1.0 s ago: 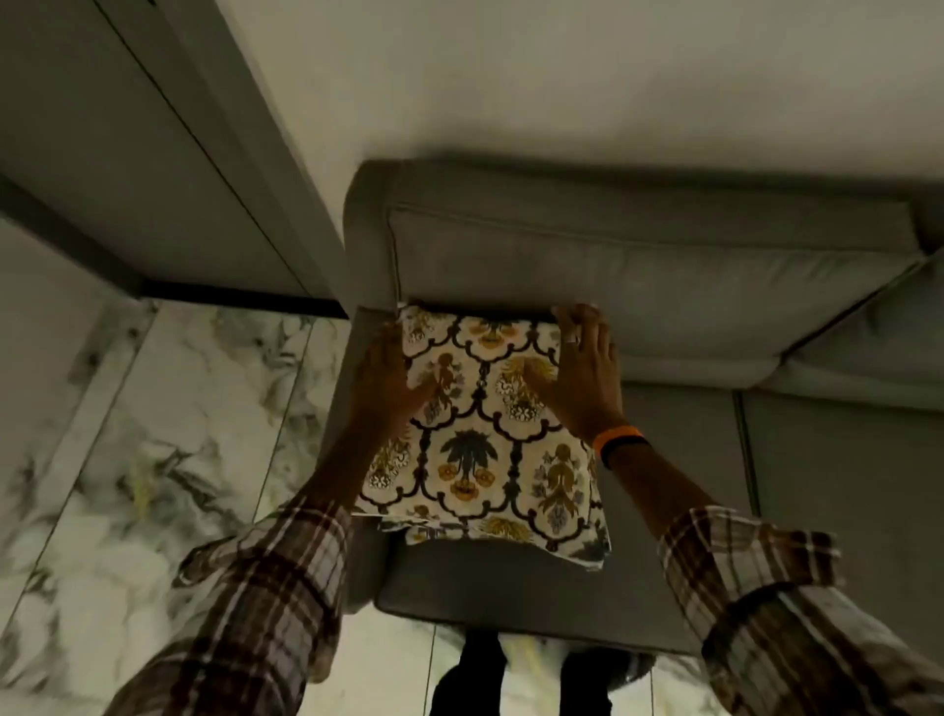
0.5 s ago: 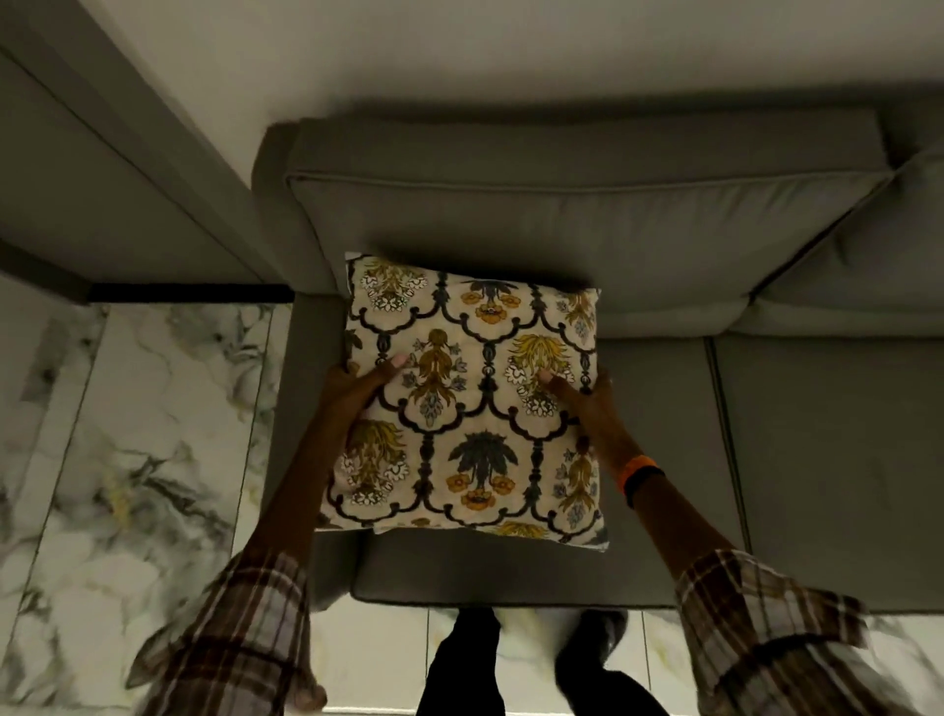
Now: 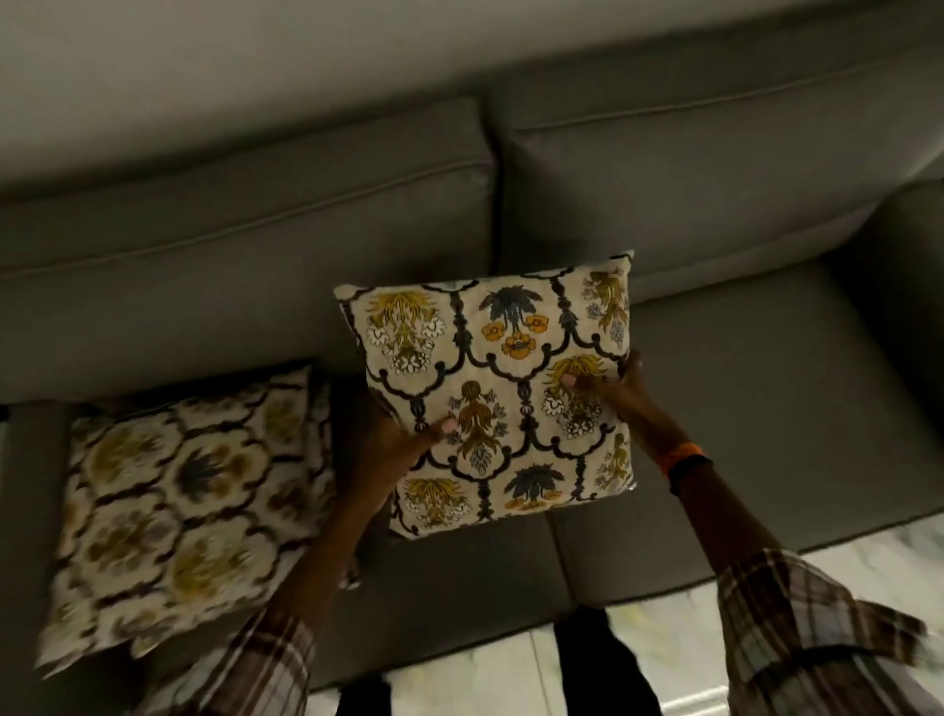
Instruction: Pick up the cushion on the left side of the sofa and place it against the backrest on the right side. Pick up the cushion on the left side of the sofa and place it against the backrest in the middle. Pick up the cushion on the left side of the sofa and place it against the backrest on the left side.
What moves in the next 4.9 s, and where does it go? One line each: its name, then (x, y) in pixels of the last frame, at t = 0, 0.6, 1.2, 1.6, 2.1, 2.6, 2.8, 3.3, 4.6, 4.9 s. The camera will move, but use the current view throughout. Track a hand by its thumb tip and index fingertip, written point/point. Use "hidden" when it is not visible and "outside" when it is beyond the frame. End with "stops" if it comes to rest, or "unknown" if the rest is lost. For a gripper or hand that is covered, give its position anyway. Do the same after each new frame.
floral patterned cushion: (501, 396) (793, 273) (790, 265) (819, 277) stops
floral patterned cushion: (184, 509) (184, 509) (184, 509) (184, 509) (184, 509) (231, 510) (259, 482) (496, 339) (415, 386) (415, 386)
floral patterned cushion: hidden hidden hidden hidden hidden hidden hidden (261, 484) (195, 509) (146, 433)
left hand: (452, 428)/(420, 388) (772, 329)/(736, 293) (795, 318)/(749, 274) (653, 378)/(626, 324) (237, 456)/(194, 417) (94, 477)/(98, 498) (130, 454)/(119, 459) (445, 386)/(410, 354) (164, 552)/(145, 519) (104, 526)/(65, 492)
right hand: (559, 380)/(602, 338) (908, 252)/(933, 236) (905, 276)/(937, 277) (674, 364)/(714, 343) (280, 442)/(330, 396) (215, 471)/(256, 446) (290, 460)/(299, 432) (538, 369)/(555, 317) (254, 530)/(280, 479) (220, 494)/(257, 430)

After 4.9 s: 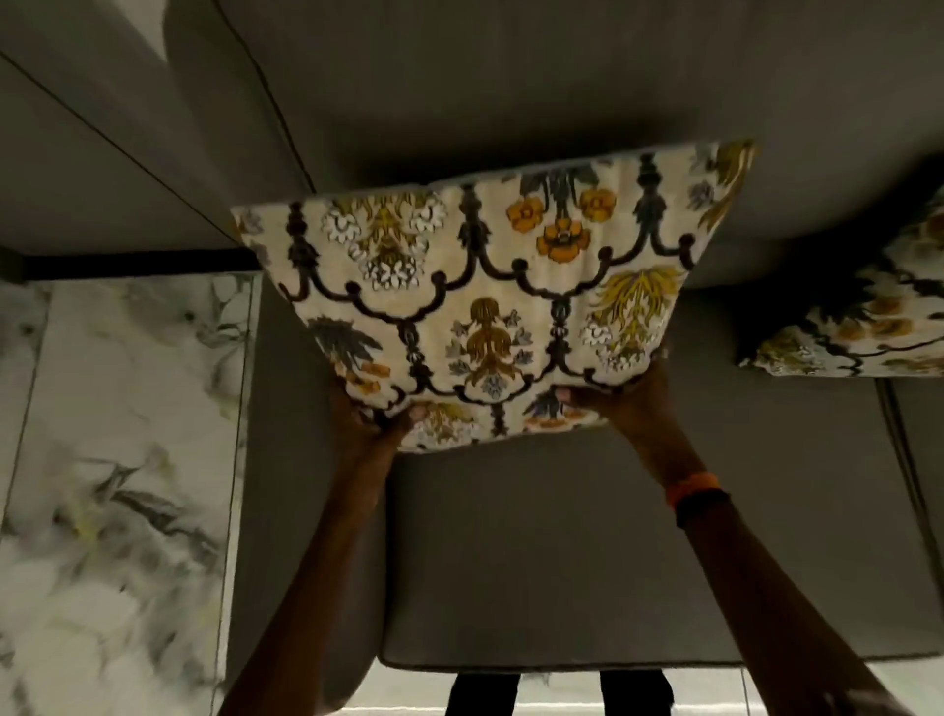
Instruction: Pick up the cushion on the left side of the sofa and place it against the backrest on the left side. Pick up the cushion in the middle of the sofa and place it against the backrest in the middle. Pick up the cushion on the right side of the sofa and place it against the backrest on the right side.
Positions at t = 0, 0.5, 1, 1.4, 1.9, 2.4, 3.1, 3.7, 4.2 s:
floral patterned cushion: (878, 310) (878, 310) (878, 310) (878, 310) outside (917, 259) (806, 277) stops
left hand: (422, 416)/(370, 361) (415, 380)/(356, 337) (509, 406)/(500, 360) (752, 420)/(731, 355) (909, 342)/(846, 293) (869, 346)/(826, 291) outside outside outside
right hand: (568, 406)/(617, 331) (547, 375)/(622, 323) (525, 391)/(532, 344) (787, 398)/(843, 356) outside outside outside outside outside

